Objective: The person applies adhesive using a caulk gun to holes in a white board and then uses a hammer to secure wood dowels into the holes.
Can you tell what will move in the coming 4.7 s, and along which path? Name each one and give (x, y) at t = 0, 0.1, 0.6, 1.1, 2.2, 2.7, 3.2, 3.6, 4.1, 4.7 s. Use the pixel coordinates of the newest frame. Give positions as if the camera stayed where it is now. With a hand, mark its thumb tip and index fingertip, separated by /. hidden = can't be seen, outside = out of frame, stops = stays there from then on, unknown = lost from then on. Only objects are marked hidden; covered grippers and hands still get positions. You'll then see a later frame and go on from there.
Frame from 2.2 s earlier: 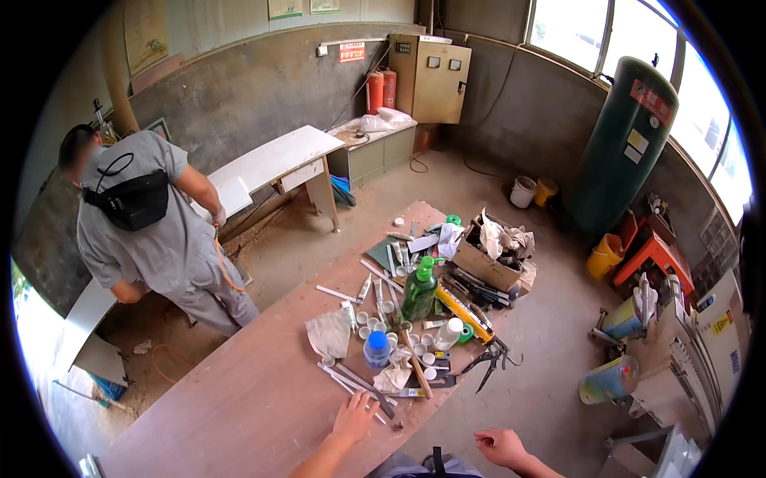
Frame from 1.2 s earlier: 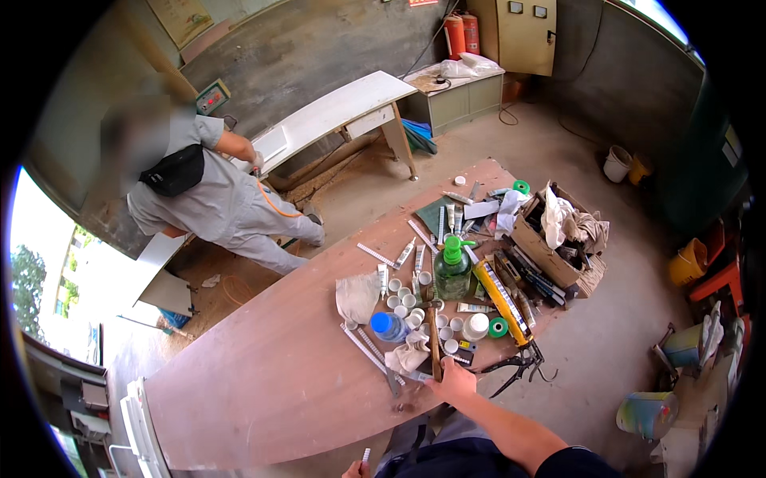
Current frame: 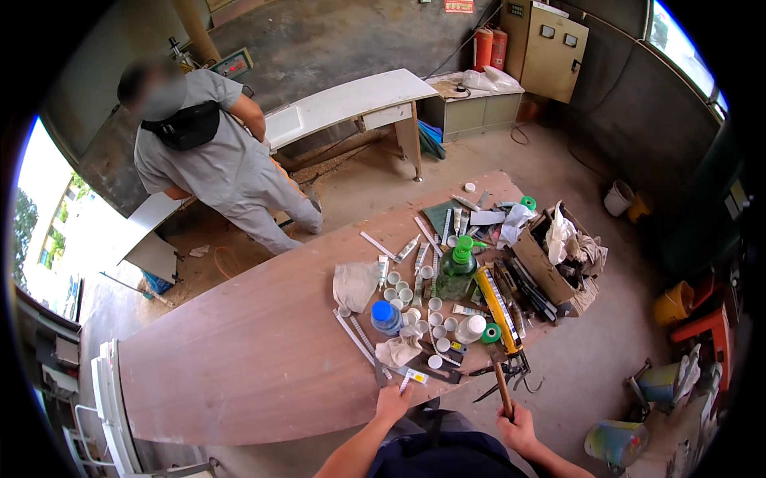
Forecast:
wooden-handled hammer: (500, 380) (505, 381) (478, 382) (367, 411) (274, 399) (223, 395) (260, 411) (280, 435) (272, 441) (249, 440)
white plastic dowel strip: (401, 388) (403, 387) (384, 413) (378, 456) hidden hidden hidden hidden hidden hidden
left hand: (411, 388)/(404, 390) (414, 385)/(407, 386) (405, 400)/(391, 383) (389, 455)/(392, 462) outside outside outside (202, 451)/(209, 456) (207, 461)/(212, 465) (212, 459)/(217, 464)
right hand: (500, 418)/(501, 417) (502, 418)/(502, 417) (484, 417)/(485, 415) (382, 445)/(380, 440) (288, 415)/(296, 420) (233, 406)/(244, 411) (266, 425)/(280, 425) (285, 462)/(303, 464) (275, 470)/(296, 471) (255, 465)/(275, 468)

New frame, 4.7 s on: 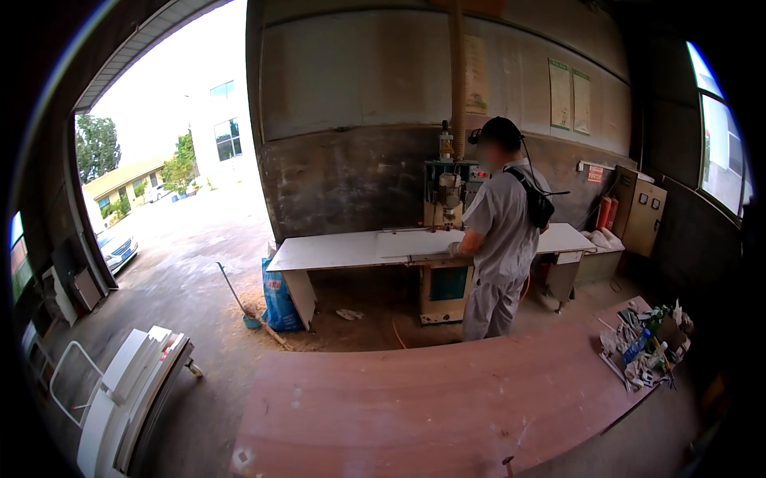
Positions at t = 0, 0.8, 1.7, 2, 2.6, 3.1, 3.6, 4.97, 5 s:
wooden-handled hammer: (509, 468) (520, 476) (529, 382) (520, 447) (546, 444) (596, 432) (600, 454) (605, 423) (605, 422)
white plastic dowel strip: hidden hidden hidden hidden hidden hidden (507, 467) (565, 413) (565, 413)
left hand: outside outside outside outside outside outside (527, 465)/(521, 467) (583, 412)/(582, 414) (583, 412)/(583, 414)
right hand: outside outside (537, 400)/(527, 415) (534, 463)/(528, 473) (556, 460)/(547, 474) (597, 447)/(584, 459) (600, 468)/outside (612, 428)/(608, 432) (613, 428)/(609, 431)

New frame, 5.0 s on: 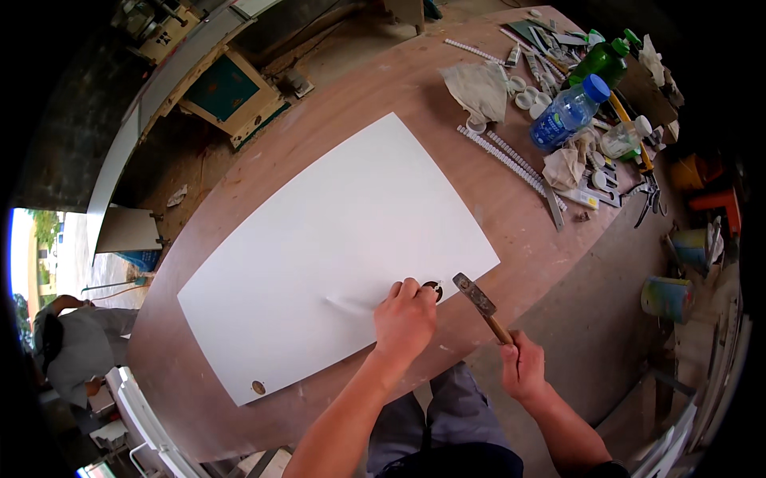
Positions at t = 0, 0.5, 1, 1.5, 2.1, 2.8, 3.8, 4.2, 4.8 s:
wooden-handled hammer: (491, 318) (485, 318) (477, 304) (462, 320) (455, 318) (386, 353) (324, 390) (324, 382) (304, 388)
white plastic dowel strip: (377, 310) (357, 323) (356, 324) (357, 325) (349, 337) (253, 419) (255, 398) (249, 406) (249, 402)
left hand: (429, 295)/(429, 298) (410, 309)/(409, 311) (410, 306)/(408, 307) (411, 306)/(409, 307) (403, 320)/(402, 319) (279, 391)/(275, 390) (281, 388)/(279, 388) (271, 389)/(269, 389) (271, 387)/(268, 386)
right hand: (505, 343)/(501, 339) (503, 344)/(502, 343) (499, 331)/(504, 333) (485, 344)/(486, 344) (481, 342)/(486, 341) (402, 379)/(412, 379) (333, 413)/(343, 407) (343, 402)/(357, 402) (319, 405)/(329, 404)

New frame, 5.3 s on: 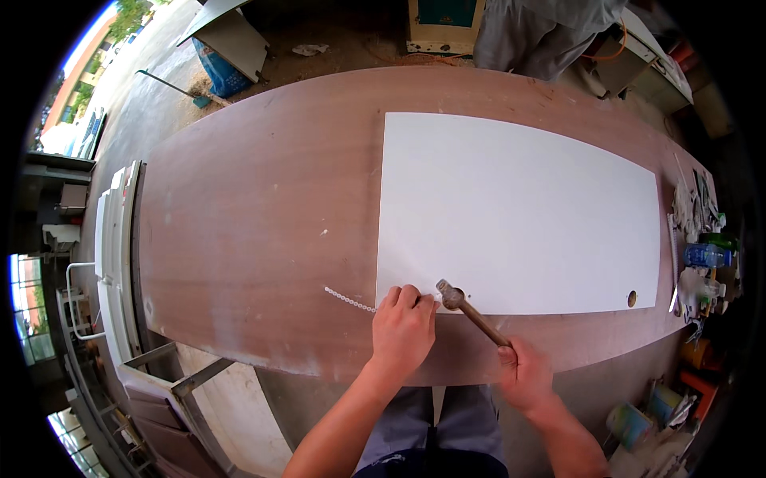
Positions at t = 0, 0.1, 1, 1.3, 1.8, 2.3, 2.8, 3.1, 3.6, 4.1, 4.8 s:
wooden-handled hammer: (476, 318) (507, 332) (474, 318) (506, 349) (516, 299) (520, 236) (498, 299) (479, 320) (481, 327) (484, 337) (656, 325)
white plastic dowel strip: (372, 310) (368, 315) (371, 325) (362, 324) (378, 304) (389, 281) (358, 338) (368, 335) (371, 331) (345, 356) hidden
left hand: (429, 302)/(428, 302) (429, 305)/(426, 303) (433, 306)/(432, 304) (421, 307)/(420, 305) (436, 304)/(432, 300) (446, 312)/(444, 308) (419, 316)/(421, 308) (427, 305)/(425, 304) (430, 305)/(430, 304) (404, 327)/(402, 323) (426, 352)/(429, 342)
right hand: (503, 347)/(505, 349) (511, 355)/(510, 357) (501, 352)/(505, 351) (514, 368)/(513, 367) (531, 330)/(522, 334) (532, 275)/(520, 292) (513, 329)/(511, 336) (495, 349)/(500, 356) (496, 351)/(500, 352) (495, 353)/(502, 356) (636, 354)/(639, 347)

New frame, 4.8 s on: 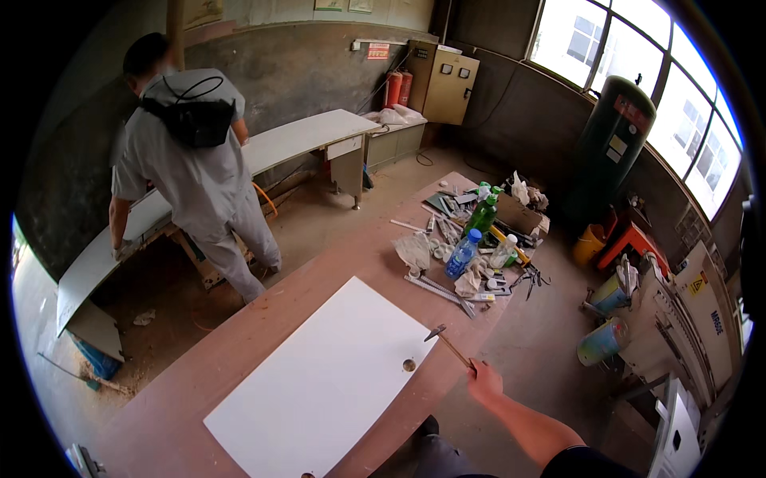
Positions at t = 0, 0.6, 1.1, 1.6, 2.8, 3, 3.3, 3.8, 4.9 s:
wooden-handled hammer: (452, 349) (450, 323) stops
yellow caulk gun: (515, 247) (523, 232) (524, 227) (551, 280) (484, 344) (484, 342) (486, 341) (396, 432) (372, 442)
left hand: outside (399, 438)/(394, 436) (458, 390)/(447, 394) (536, 307)/(533, 294) (474, 349)/(470, 339) (474, 347)/(469, 339) (474, 346)/(469, 337) (381, 432)/(372, 429) (348, 450)/(337, 446)
right hand: (468, 371)/(471, 363) (517, 278)/(522, 265) (523, 266)/(526, 261) (568, 305)/(565, 287) (556, 343)/(553, 353) (555, 339)/(551, 349) (557, 333)/(548, 341) (481, 389)/(467, 397) (446, 380)/(428, 411)

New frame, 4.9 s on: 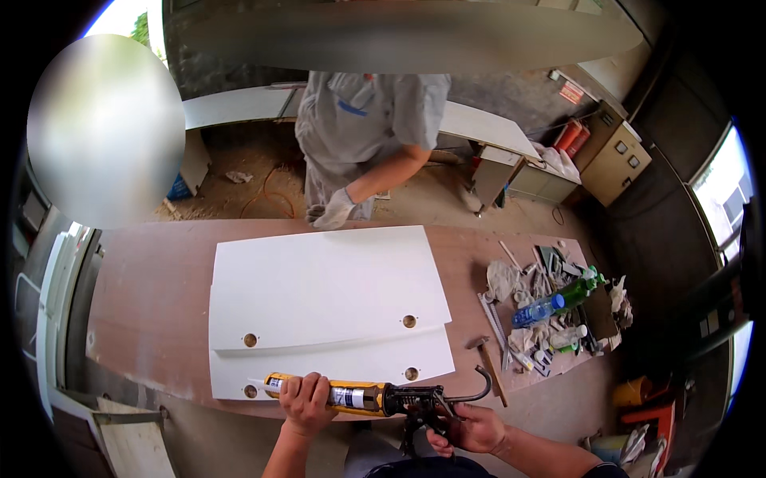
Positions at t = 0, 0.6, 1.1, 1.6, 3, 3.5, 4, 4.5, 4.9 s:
white plastic dowel strip: hidden hidden hidden hidden (292, 446) (309, 448) (337, 433) (269, 429) (270, 407)
yellow caulk gun: (357, 398) (495, 385) (488, 357) (500, 339) stops
white plastic cup insert: (545, 360) (545, 360) (542, 359) hidden hidden hidden (347, 398) (252, 391) (255, 389)
white plastic cup insert: (550, 349) (550, 349) (550, 349) (536, 340) (421, 379) (421, 382) (416, 375) stops
left hand: (328, 391)/(324, 380) (475, 372)/(486, 370) (471, 354)/(484, 345) (496, 384)/(499, 370) (336, 445)/(331, 438) (353, 441)/(348, 432) (346, 429)/(343, 424) (271, 417)/(271, 416) (271, 395)/(275, 401)
right hand: (457, 400)/(419, 414) (538, 425)/(512, 420) (528, 374)/(532, 362) (528, 349)/(531, 340) (421, 382)/(437, 387) (420, 384)/(437, 381) (355, 401)/(353, 395) (273, 398)/(269, 395) (295, 407)/(270, 393)

